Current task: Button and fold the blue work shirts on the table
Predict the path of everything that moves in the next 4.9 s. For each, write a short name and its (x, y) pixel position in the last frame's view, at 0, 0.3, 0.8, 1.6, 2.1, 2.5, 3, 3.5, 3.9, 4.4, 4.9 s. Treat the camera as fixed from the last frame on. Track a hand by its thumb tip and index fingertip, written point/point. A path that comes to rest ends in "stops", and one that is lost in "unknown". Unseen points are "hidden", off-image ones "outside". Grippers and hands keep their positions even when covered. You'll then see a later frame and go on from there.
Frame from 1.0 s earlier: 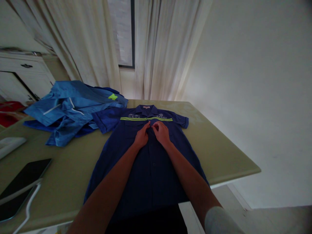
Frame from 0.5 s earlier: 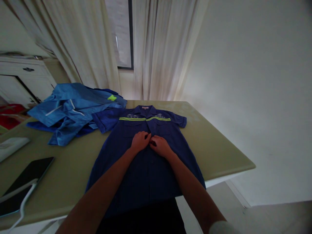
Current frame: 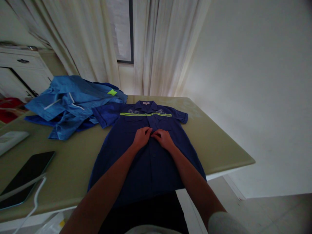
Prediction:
left hand: (151, 129)/(151, 134) (151, 128)/(150, 134) (158, 141)/(151, 143) (165, 146)/(159, 147) (163, 149)/(164, 146) (152, 136)/(153, 131) (148, 134)/(151, 127) (148, 129)/(148, 126) (147, 128)/(148, 127) stops
right hand: (151, 135)/(152, 137) (151, 135)/(155, 135) (154, 145)/(157, 144) (162, 151)/(163, 154) (161, 153)/(164, 154) (172, 147)/(170, 144) (153, 126)/(151, 124) (153, 123)/(152, 124) (151, 126)/(151, 125) stops

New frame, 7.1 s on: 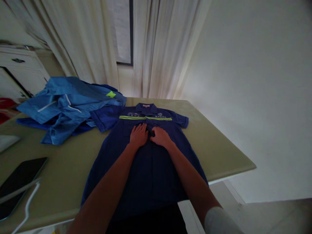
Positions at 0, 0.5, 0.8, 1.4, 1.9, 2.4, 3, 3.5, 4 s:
left hand: (147, 131)/(147, 125) (148, 131)/(148, 132) (149, 141)/(150, 140) (148, 140)/(150, 140) (149, 139)/(151, 139) (149, 137)/(151, 138) (147, 139)/(149, 136) (148, 140)/(151, 138) (149, 138)/(148, 137)
right hand: (152, 137)/(152, 132) (156, 136)/(154, 134) (154, 136)/(154, 136) (152, 140)/(151, 140) (152, 139)/(150, 140) (153, 138)/(151, 137) (151, 139)/(151, 139) (151, 138)/(150, 138) (153, 136)/(151, 136)

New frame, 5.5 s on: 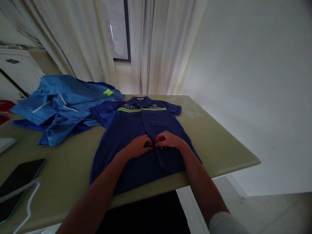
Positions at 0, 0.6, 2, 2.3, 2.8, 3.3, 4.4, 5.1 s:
left hand: (151, 149)/(151, 146) (150, 150)/(149, 147) (150, 148)/(152, 147) (150, 147)/(151, 147) (151, 147)/(150, 148) (152, 146)/(152, 146) (150, 142)/(149, 143) (151, 142)/(149, 138)

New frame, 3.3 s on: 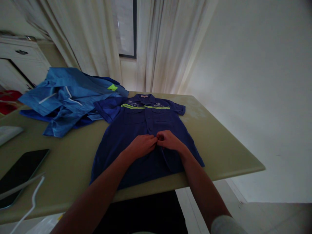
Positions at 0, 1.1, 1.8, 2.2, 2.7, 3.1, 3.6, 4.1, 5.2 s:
left hand: (154, 144)/(154, 145) (152, 140)/(152, 141) (153, 140)/(151, 136) (152, 142)/(151, 137) (153, 141)/(150, 136) (151, 143)/(151, 137) (152, 144)/(151, 137) (152, 143)/(152, 138) (150, 142)/(155, 141)

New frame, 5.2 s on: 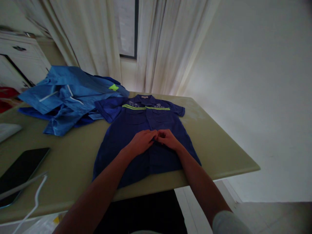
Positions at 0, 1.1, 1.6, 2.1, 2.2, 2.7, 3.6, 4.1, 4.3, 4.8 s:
navy work shirt with neon chest stripes: (148, 130) (150, 135) (150, 134) (153, 136) (152, 136) (154, 151) (152, 152) (151, 153) (148, 154) (151, 152)
left hand: (151, 142)/(155, 141) (139, 171)/(142, 154) (146, 173)/(148, 168) (158, 173)/(157, 173) (159, 176)/(156, 179) (142, 192)/(143, 169) (108, 126)/(99, 121) (105, 127)/(98, 124) (101, 128)/(93, 128) (140, 111)/(139, 107)
right hand: (154, 139)/(156, 139) (173, 165)/(168, 162) (161, 176)/(163, 165) (172, 162)/(168, 161) (172, 168)/(168, 167) (171, 193)/(168, 184) (155, 186)/(157, 160) (152, 147)/(155, 138) (152, 128)/(157, 120) (153, 128)/(156, 120)

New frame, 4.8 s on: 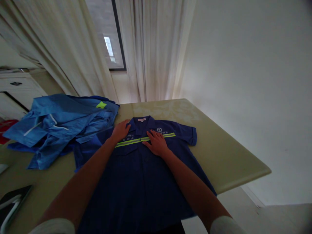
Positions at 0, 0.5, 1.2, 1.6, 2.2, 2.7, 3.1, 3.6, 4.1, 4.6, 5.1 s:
navy work shirt with neon chest stripes: (145, 168) (145, 167) (144, 172) (143, 172) (146, 172) (147, 172) (146, 173) (140, 175) (141, 174) (143, 174) (144, 175)
left hand: (129, 125)/(129, 120) (132, 131)/(135, 129) (118, 141)/(123, 138) (97, 141)/(97, 138) (86, 147)/(82, 147) (109, 149)/(111, 142) (107, 178)/(116, 148) (101, 158)/(104, 159) (109, 152)/(112, 150) (79, 142)/(86, 141) (102, 156)/(108, 149)
right hand: (143, 141)/(147, 132) (151, 135)/(157, 121) (167, 134)/(163, 130) (170, 135)/(167, 134) (149, 142)/(146, 136) (149, 141)/(146, 136) (145, 141)/(146, 136) (118, 144)/(122, 141) (121, 140)/(118, 140) (111, 152)/(112, 140) (110, 147)/(109, 142)

